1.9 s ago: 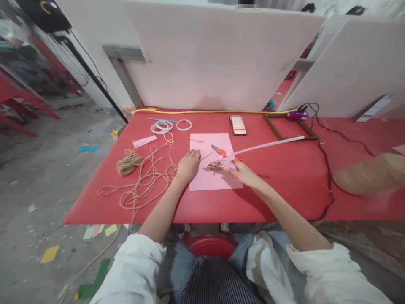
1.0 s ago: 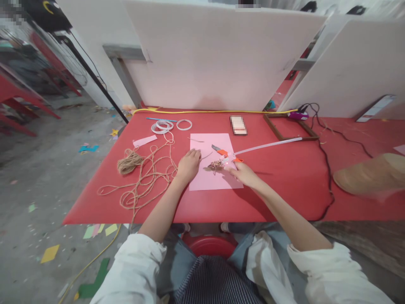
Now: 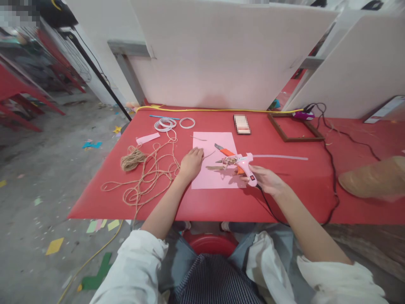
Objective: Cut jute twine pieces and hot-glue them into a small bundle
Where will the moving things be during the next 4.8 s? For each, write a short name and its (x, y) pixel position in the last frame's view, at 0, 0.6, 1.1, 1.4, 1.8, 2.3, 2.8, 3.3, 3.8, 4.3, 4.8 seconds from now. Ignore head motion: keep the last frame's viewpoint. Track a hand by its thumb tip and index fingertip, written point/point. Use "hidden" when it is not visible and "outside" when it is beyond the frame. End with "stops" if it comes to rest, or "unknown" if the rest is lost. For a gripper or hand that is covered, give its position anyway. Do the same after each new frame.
pink hot glue gun: (244, 163) (244, 162) (242, 164) (241, 166) (240, 164) (246, 160) (248, 160) (250, 160) (248, 159) (248, 159) (253, 160)
left hand: (202, 158)/(204, 152) (202, 157)/(204, 152) (202, 157)/(205, 152) (202, 157)/(204, 152) (203, 157)/(205, 154) (202, 157)/(204, 156) (201, 158)/(205, 156) (202, 158)/(205, 156) (226, 137)/(230, 128) (235, 133)/(240, 124) (215, 130)/(221, 121)
right hand: (246, 167)/(238, 170) (245, 167)/(244, 172) (243, 169)/(242, 177) (241, 171)/(242, 179) (241, 169)/(243, 177) (247, 163)/(248, 171) (251, 164)/(255, 172) (252, 163)/(252, 168) stops

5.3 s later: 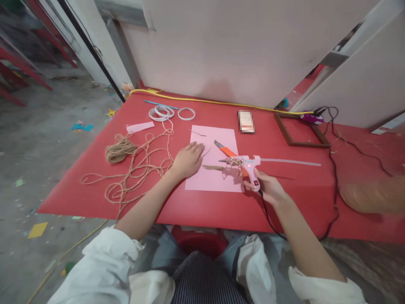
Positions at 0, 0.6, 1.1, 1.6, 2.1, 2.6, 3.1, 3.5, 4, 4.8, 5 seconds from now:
pink hot glue gun: (249, 165) (235, 163) (234, 162) (231, 162) (234, 162) (233, 162) (236, 164) (239, 162) (239, 162) (236, 162) (235, 162)
right hand: (250, 169)/(246, 173) (236, 165)/(233, 170) (234, 165)/(236, 174) (230, 164)/(231, 172) (235, 165)/(237, 176) (232, 166)/(233, 174) (236, 166)/(240, 176) (239, 165)/(236, 175) (239, 166)/(241, 174) (236, 165)/(241, 176) (235, 166)/(240, 175)

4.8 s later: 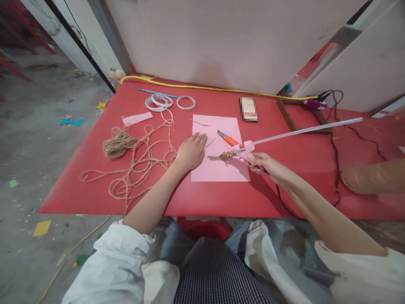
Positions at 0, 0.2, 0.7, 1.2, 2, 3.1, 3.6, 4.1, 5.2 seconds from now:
pink hot glue gun: (243, 151) (242, 151) (244, 151) (250, 150) (250, 152) (245, 148) (264, 144) (277, 141) (273, 143)
short cut piece of jute twine: (211, 144) (211, 144) (211, 144) (211, 144) (211, 144) (211, 144) (210, 146) (219, 153) (221, 150)
left hand: (203, 147)/(207, 138) (203, 148)/(208, 138) (203, 148)/(208, 138) (203, 147)/(208, 137) (204, 147)/(208, 137) (204, 147)/(207, 137) (202, 147)/(202, 147) (208, 151)/(208, 155) (206, 151)/(208, 153)
right hand: (244, 154)/(247, 165) (243, 155)/(247, 164) (244, 155)/(249, 164) (252, 154)/(255, 164) (251, 157)/(256, 165) (245, 153)/(261, 161) unknown

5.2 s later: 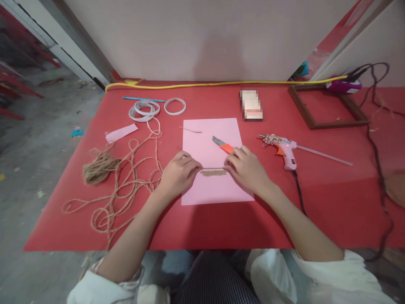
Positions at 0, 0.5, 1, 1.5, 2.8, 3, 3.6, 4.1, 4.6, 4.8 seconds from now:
left hand: (199, 167)/(202, 169) (202, 169)/(203, 172) (200, 180)/(202, 176) (206, 193)/(205, 174) (206, 190)/(205, 172) (206, 191)/(204, 172) (206, 191)/(201, 172) (204, 191)/(192, 170) (204, 192)/(205, 173) (204, 193)/(204, 174)
right hand: (224, 166)/(227, 166) (226, 167)/(228, 168) (230, 167)/(229, 172) (214, 181)/(209, 171) (222, 181)/(218, 169) (222, 181)/(219, 171) (226, 179)/(224, 172) (231, 178)/(228, 173) (225, 183)/(221, 172) (228, 182)/(225, 172)

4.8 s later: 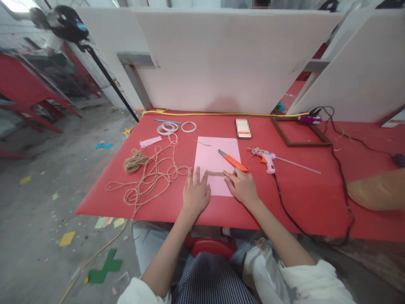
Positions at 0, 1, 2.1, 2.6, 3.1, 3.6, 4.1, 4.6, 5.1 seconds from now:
left hand: (206, 185)/(207, 171) (209, 186)/(211, 171) (213, 186)/(215, 174) (216, 187)/(216, 173) unknown
right hand: (225, 178)/(223, 172) (222, 174)/(221, 172) (222, 177)/(216, 174) (224, 178)/(219, 174) (227, 178)/(223, 174) (228, 177)/(225, 174) (224, 178)/(219, 174) (228, 180)/(223, 175) (267, 199)/(255, 184)

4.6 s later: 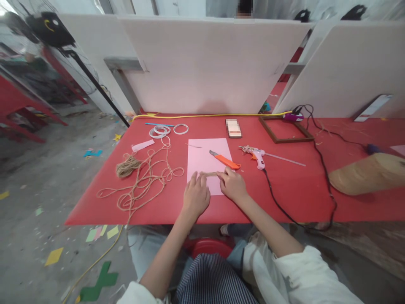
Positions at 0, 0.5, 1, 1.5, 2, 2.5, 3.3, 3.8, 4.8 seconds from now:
long tangled jute twine: (145, 177) (145, 177) (145, 177) (145, 177) (145, 177) (145, 177) (148, 182) (151, 182) (145, 180)
left hand: (205, 187)/(206, 176) (208, 186)/(213, 179) (231, 202)/(237, 207) (226, 206)/(227, 211) (212, 203)/(218, 196) (157, 200)/(156, 204) (155, 207)/(156, 205) (166, 159)/(163, 149) (161, 153)/(165, 145)
right hand: (222, 178)/(217, 174) (255, 189)/(244, 177) (255, 212)/(238, 190) (252, 216)/(233, 197) (247, 215)/(233, 199) (219, 207)/(225, 198) (168, 166)/(171, 165) (175, 145)/(181, 150) (200, 139)/(204, 145)

